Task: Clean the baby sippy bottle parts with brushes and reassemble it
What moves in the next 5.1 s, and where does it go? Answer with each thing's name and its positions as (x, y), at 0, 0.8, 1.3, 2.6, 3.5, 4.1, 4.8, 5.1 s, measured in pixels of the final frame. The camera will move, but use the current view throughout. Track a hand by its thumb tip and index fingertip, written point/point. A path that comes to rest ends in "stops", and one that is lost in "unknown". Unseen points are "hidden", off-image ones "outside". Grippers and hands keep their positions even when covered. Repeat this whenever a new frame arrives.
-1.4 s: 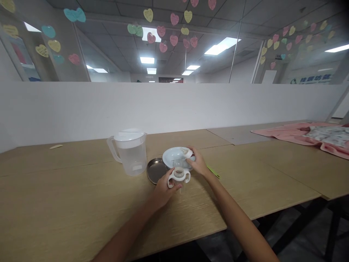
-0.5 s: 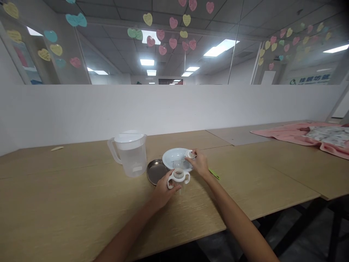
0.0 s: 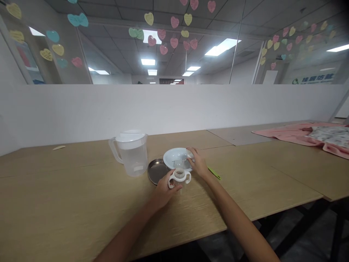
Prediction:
clear pitcher with white lid: (133, 153) (133, 153) (133, 153) (135, 153) (150, 148) (155, 153) (129, 157) (130, 159)
white screw collar ring: (189, 158) (183, 163) stops
left hand: (181, 186)/(178, 170) (181, 186)/(176, 168) (144, 163)/(129, 155) (133, 142)/(113, 141) (164, 157)/(150, 134) (164, 172)/(147, 140) (127, 149)/(102, 147) (129, 150)/(105, 147)
right hand: (190, 158)/(186, 150) (191, 159)/(188, 154) (190, 161)/(190, 161) (207, 149)/(205, 150) (207, 149)/(204, 151) (207, 151)/(204, 153) (206, 153)/(203, 154) (207, 154)/(207, 156)

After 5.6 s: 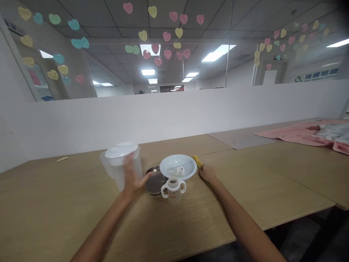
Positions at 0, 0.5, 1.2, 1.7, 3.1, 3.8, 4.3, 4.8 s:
yellow sponge brush with green handle: (200, 165) (197, 162) (199, 162) (199, 161) (186, 159) (190, 155) (192, 152) (192, 152)
clear straw with weighted ball: hidden hidden (175, 170) (176, 167) (167, 151) (159, 155) (162, 157) (151, 180)
right hand: (200, 169)/(202, 170) (198, 166)/(200, 169) (197, 164)/(200, 168) (198, 163)/(201, 167) (195, 165)/(192, 166) (200, 161)/(195, 155) (202, 160)/(199, 153) (201, 160)/(198, 155)

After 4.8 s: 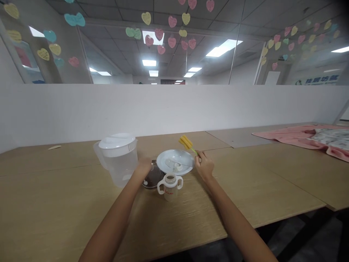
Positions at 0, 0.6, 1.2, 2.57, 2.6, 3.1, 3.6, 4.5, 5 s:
yellow sponge brush with green handle: (191, 148) (189, 151) (185, 156) (189, 152) (190, 151) (188, 153) (189, 155) (185, 161) (190, 157)
clear dome bottle cap: (169, 165) (170, 164) (167, 151) (154, 170) (154, 170) (152, 164) stops
clear silicone nipple: (175, 160) (175, 160) (175, 160) (175, 160) (175, 160) (174, 159) (170, 158) (153, 179) (153, 181)
left hand: (158, 160)/(156, 162) (174, 167)/(172, 166) (176, 155)/(171, 144) (155, 164)/(159, 160) (156, 163)/(159, 159) (174, 162)/(176, 159) (170, 156)/(172, 154) (154, 176)/(157, 170) (160, 171)/(163, 164)
right hand: (199, 157)/(196, 151) (197, 157)/(193, 154) (195, 161)/(189, 159) (198, 158)/(194, 155) (198, 158)/(194, 155) (199, 159)/(195, 158) (198, 159)/(196, 161) (194, 160)/(191, 160) (197, 158)/(195, 159)

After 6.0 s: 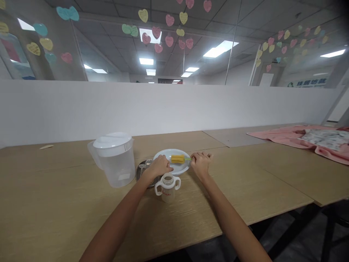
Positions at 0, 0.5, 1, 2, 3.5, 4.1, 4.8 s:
yellow sponge brush with green handle: (185, 159) (186, 155) (186, 157) (191, 152) (192, 151) (193, 152) (188, 163)
white screw collar ring: (168, 164) (169, 153) (164, 156) (147, 184) (147, 181) stops
left hand: (173, 169)/(168, 171) (169, 150)/(169, 153) (165, 156)/(164, 157) (154, 186)/(151, 179) unknown
right hand: (195, 158)/(191, 159) (198, 158)/(192, 157) (197, 159)/(192, 158) (201, 156)/(199, 151) (201, 155)/(198, 154) (201, 156)/(197, 154) (196, 156)/(194, 158)

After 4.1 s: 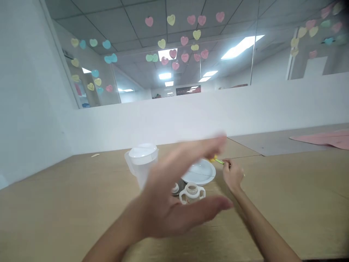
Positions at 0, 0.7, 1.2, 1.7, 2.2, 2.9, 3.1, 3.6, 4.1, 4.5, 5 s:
clear baby bottle with white handles: (192, 195) (192, 195) (193, 195) (192, 193) (197, 194) (199, 197) (199, 198) (199, 198) (197, 197) (191, 156) (186, 158)
yellow sponge brush with green handle: (219, 160) (213, 172) (218, 159) (218, 156) (216, 160) (225, 151) (224, 151) (219, 151) (220, 151) (221, 152) (207, 163)
left hand: (227, 199)/(229, 163) (196, 198)/(197, 184) (195, 197)/(196, 184) (194, 195)/(185, 174) (198, 199)/(193, 179) (203, 201)/(202, 187) (203, 203)/(199, 185) (199, 204)/(204, 192) (198, 198)/(200, 188) (196, 162)/(193, 150) (188, 164)/(190, 154)
right hand: (228, 164)/(224, 162) (222, 164)/(220, 166) (226, 160)/(222, 162) (227, 160)/(227, 157) (225, 165)/(221, 170) (227, 164)/(226, 157) (226, 164)/(225, 157) (225, 165)/(223, 157) unknown

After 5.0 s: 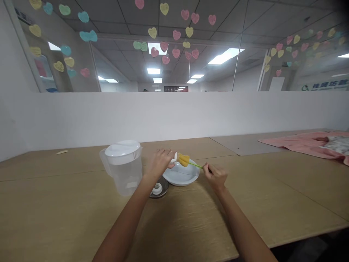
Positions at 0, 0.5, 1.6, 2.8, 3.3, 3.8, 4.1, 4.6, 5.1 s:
clear baby bottle with white handles: (170, 158) (173, 161) (198, 191) (183, 195) stops
yellow sponge brush with green handle: (191, 163) (191, 164) (191, 160) hidden (200, 176) (200, 176) (200, 176) hidden hidden
clear straw with weighted ball: (148, 183) (148, 183) (148, 183) hidden (150, 186) (150, 168) (161, 159) (174, 159) (177, 161)
thin wire straw brush: (184, 174) (184, 174) (184, 174) (184, 174) (186, 168) (169, 163) (191, 137) (181, 151) (189, 156)
left hand: (173, 165)/(175, 154) (173, 166)/(177, 159) (206, 202)/(196, 160) unknown
right hand: (206, 164)/(208, 174) (206, 162)/(208, 171) (201, 176)/(202, 175) (195, 163)/(196, 163) (189, 163)/(190, 159) (169, 154)/(169, 162) (196, 135)/(186, 144) (195, 146)/(190, 145) (198, 149)/(191, 151)

